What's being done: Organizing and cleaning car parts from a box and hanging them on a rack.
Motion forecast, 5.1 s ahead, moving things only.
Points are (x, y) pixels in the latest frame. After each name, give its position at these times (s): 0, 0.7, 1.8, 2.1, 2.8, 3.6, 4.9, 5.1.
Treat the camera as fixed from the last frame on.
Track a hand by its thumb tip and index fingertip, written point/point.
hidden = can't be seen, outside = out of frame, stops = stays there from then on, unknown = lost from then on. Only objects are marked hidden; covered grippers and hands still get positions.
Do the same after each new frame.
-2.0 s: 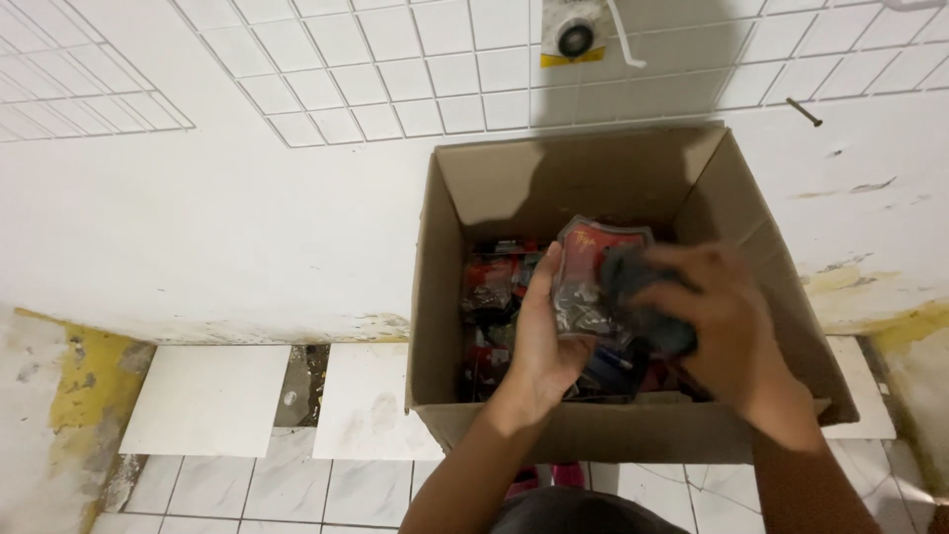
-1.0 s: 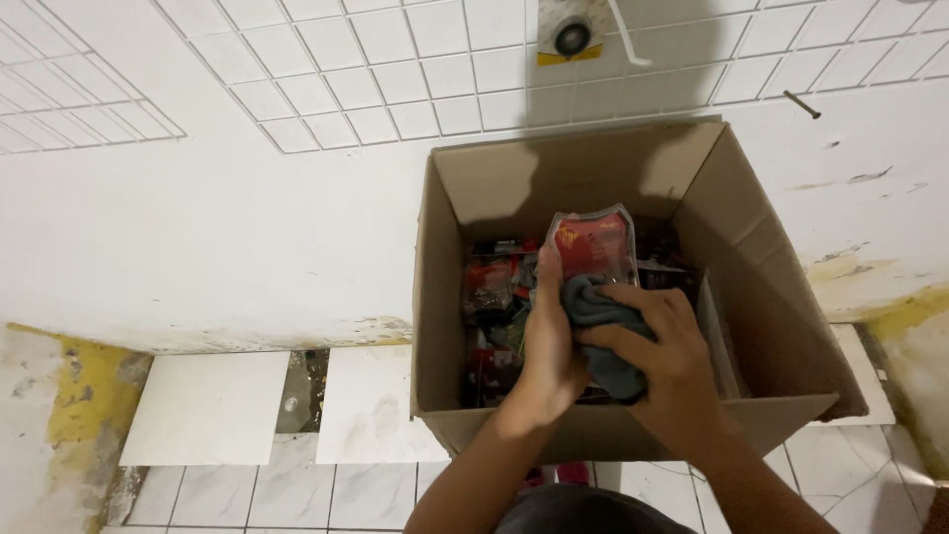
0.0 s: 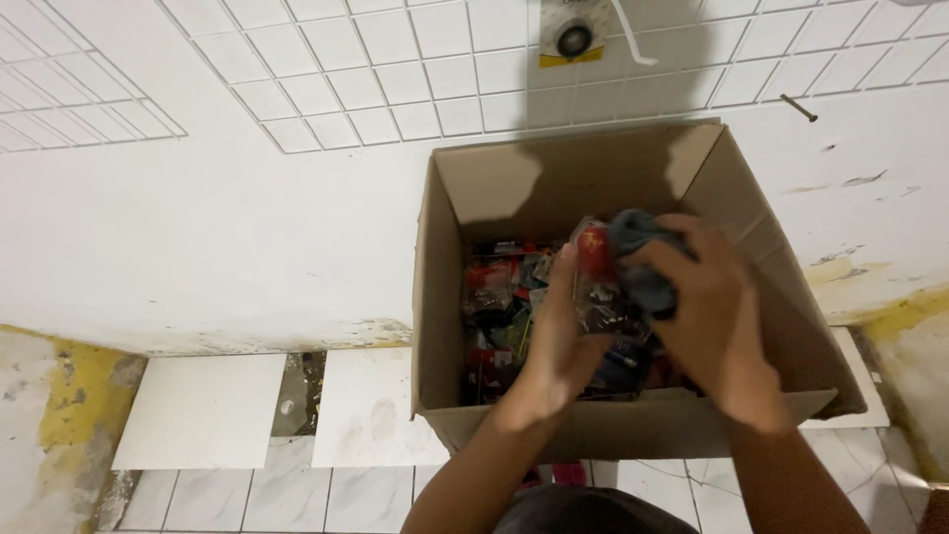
clear blister pack with red card: (599, 277) (612, 290) (593, 312) (624, 300) (600, 258) (577, 262) (585, 275) (586, 286)
gray cleaning cloth: (641, 260) (644, 265) (629, 288) (662, 262) (604, 321) (626, 320) (624, 327) (639, 281)
left hand: (566, 252)/(616, 241) (599, 260)/(633, 247) (584, 261)/(617, 247) (602, 264)/(640, 254) (556, 248)/(589, 256) (519, 237)/(559, 218) (535, 241)/(574, 232) (549, 242)/(591, 235)
right hand: (643, 294)/(638, 263) (643, 308)/(633, 262) (629, 343)/(609, 298) (653, 299)/(649, 259) (587, 338)/(586, 318) (618, 328)/(601, 311) (626, 349)/(611, 319) (644, 305)/(631, 275)

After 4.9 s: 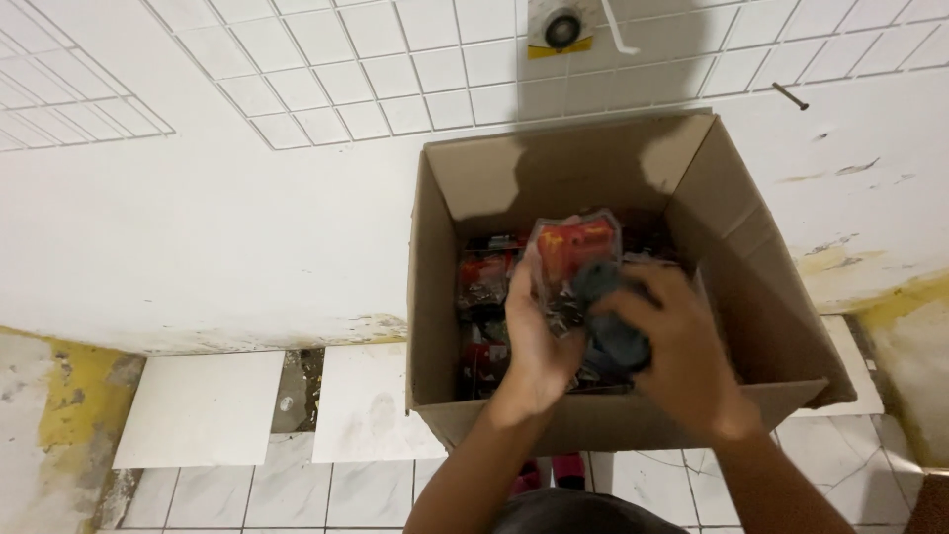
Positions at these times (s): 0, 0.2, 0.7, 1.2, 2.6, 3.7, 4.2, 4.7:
clear blister pack with red card: (572, 264) (574, 275) (582, 300) (608, 240) (618, 260) (634, 209) (605, 256) hidden
gray cleaning cloth: (611, 314) (626, 269) (609, 262) (596, 302) (694, 285) (611, 268) (644, 234) (609, 261)
left hand: (522, 230)/(562, 221) (536, 232)/(579, 225) (557, 235)/(594, 236) (559, 232)/(585, 243) (581, 258)/(569, 213) (586, 268)/(584, 216) (586, 256)/(585, 213) (527, 248)/(573, 215)
right hand: (613, 336)/(598, 307) (631, 293)/(617, 263) (601, 265)/(594, 256) (592, 313)/(587, 298) (656, 309)/(680, 243) (627, 339)/(600, 232) (636, 252)/(628, 196) (613, 291)/(592, 253)

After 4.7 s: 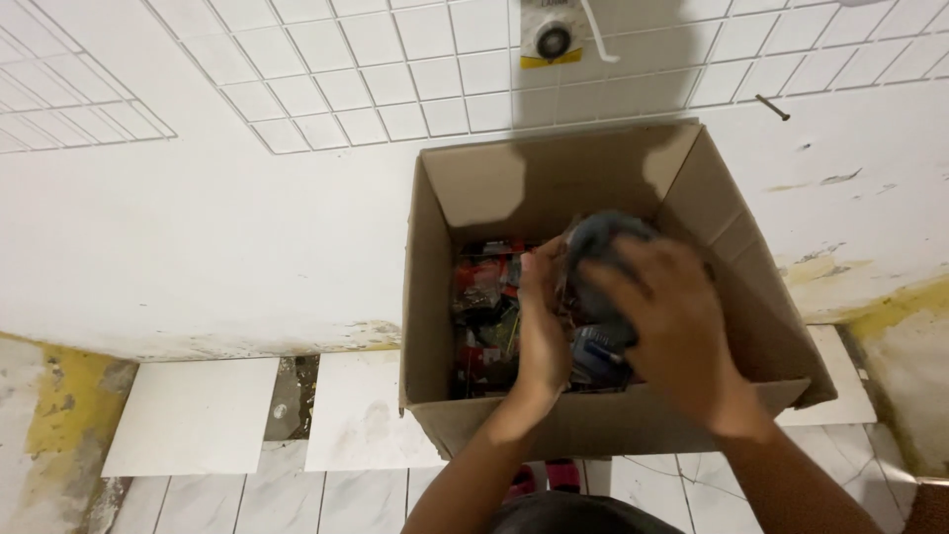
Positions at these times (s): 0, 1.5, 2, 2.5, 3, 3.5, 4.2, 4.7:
clear blister pack with red card: hidden hidden (556, 252) (559, 259) (561, 248) (585, 261) (592, 254) (588, 241)
gray cleaning cloth: (603, 270) (612, 266) (587, 322) (602, 315) (603, 317) (631, 268) (585, 322) (599, 296)
left hand: (523, 257)/(568, 225) (569, 255)/(580, 237) (512, 255)/(528, 231) (516, 259)/(536, 250) (526, 260)/(535, 226) (556, 261)/(575, 237) (546, 261)/(567, 250) (545, 264)/(573, 246)
right hand: (608, 300)/(586, 262) (611, 292)/(593, 263) (583, 362)/(571, 319) (597, 358)/(586, 313) (614, 364)/(598, 310) (641, 315)/(617, 253) (587, 357)/(573, 320) (615, 342)/(586, 296)

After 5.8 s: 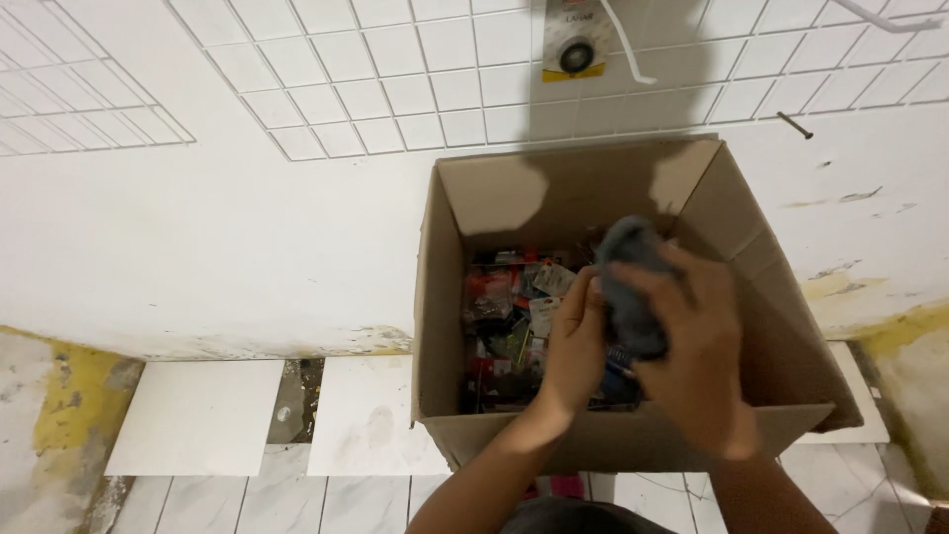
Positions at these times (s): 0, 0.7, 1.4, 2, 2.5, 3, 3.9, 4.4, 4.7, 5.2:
clear blister pack with red card: hidden (609, 282) (629, 309) (593, 272) (602, 256) (614, 262) (621, 260) (622, 263) (600, 261) (600, 233)
gray cleaning cloth: (630, 285) (690, 306) (716, 282) (690, 318) (694, 287) (715, 280) (734, 286) (732, 270) (659, 289) (596, 298)
left hand: (602, 284)/(629, 277) (546, 272)/(587, 256) (579, 275)/(597, 264) (547, 261)/(559, 239) (588, 281)/(590, 266) (603, 288)/(608, 271) (585, 277)/(584, 258) (609, 274)/(587, 236) (582, 270)/(572, 257) (551, 272)/(591, 256)
right hand: (634, 337)/(618, 267) (666, 316)/(684, 275) (698, 268)/(729, 241) (659, 306)/(690, 294) (667, 299)/(715, 263) (686, 287)/(729, 251) (712, 296)/(748, 271) (704, 278)/(751, 251) (645, 320)/(653, 267) (632, 357)/(589, 279)

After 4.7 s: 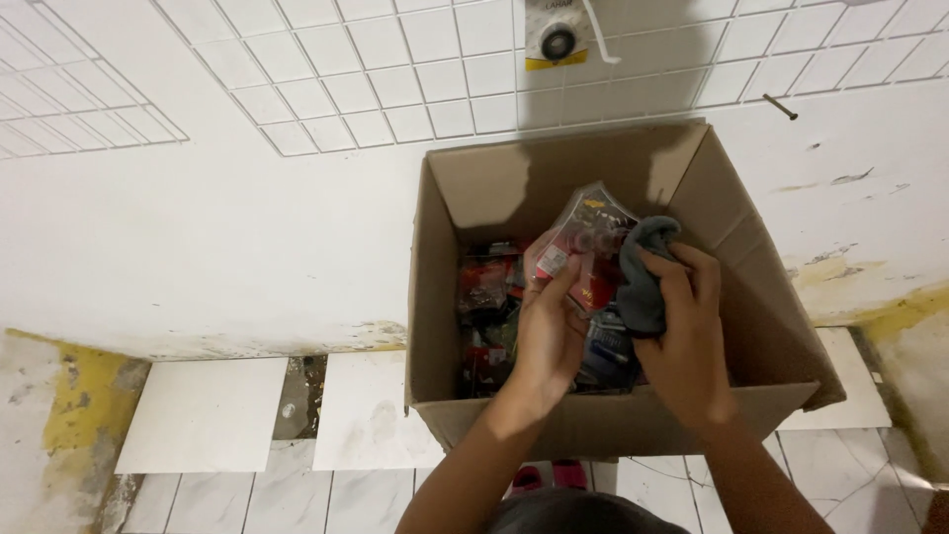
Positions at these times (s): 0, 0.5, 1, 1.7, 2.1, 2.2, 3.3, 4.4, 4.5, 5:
clear blister pack with red card: (587, 248) (588, 220) (587, 241) (595, 262) (593, 262) (581, 266) (590, 280) (580, 291) (628, 239) (609, 246)
gray cleaning cloth: (645, 273) (583, 283) (598, 294) (683, 249) (650, 262) (614, 278) (630, 271) (609, 277) (593, 293) (595, 309)
left hand: (570, 257)/(561, 245) (541, 260)/(580, 244) (540, 240)/(581, 232) (564, 263)/(582, 240) (577, 271)/(576, 244) (573, 275)/(578, 255) (567, 237)/(576, 233) (583, 236)/(577, 224) (555, 242)/(562, 238) (549, 238)/(584, 242)
right hand: (632, 305)/(638, 251) (621, 341)/(576, 264) (620, 337)/(590, 276) (676, 284)/(686, 214) (657, 311)/(641, 236) (621, 314)/(595, 251) (626, 305)/(622, 251) (620, 322)/(597, 251) (593, 306)/(574, 268) (586, 320)/(577, 290)

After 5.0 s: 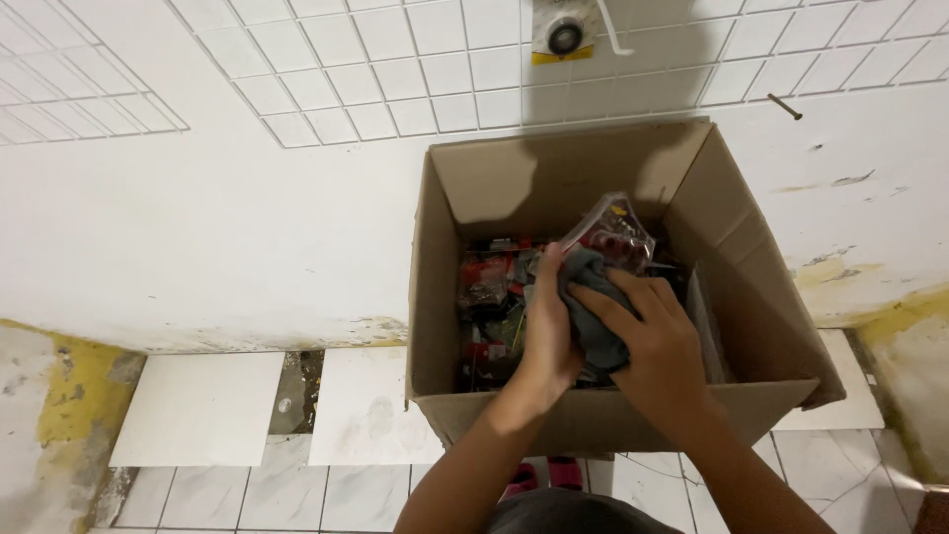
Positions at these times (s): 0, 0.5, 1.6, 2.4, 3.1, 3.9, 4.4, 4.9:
clear blister pack with red card: (609, 243) (593, 241) (603, 298) (595, 285) (646, 222) (650, 224) (654, 238) (621, 265)
gray cleaning cloth: (595, 306) (639, 292) (633, 270) (618, 262) (609, 267) (617, 271) (614, 289) (690, 261)
left hand: (550, 235)/(584, 239) (530, 244)/(587, 218) (580, 257)/(616, 249) (583, 224)/(601, 232) (579, 211)/(591, 223) (589, 224)/(596, 234) (586, 234)/(593, 240) (575, 237)/(599, 240)
right hand: (586, 317)/(577, 286) (634, 301)/(621, 265) (638, 310)/(617, 261) (630, 291)/(610, 247) (618, 299)/(591, 240) (625, 324)/(608, 250) (617, 312)/(599, 269) (689, 277)/(685, 229)

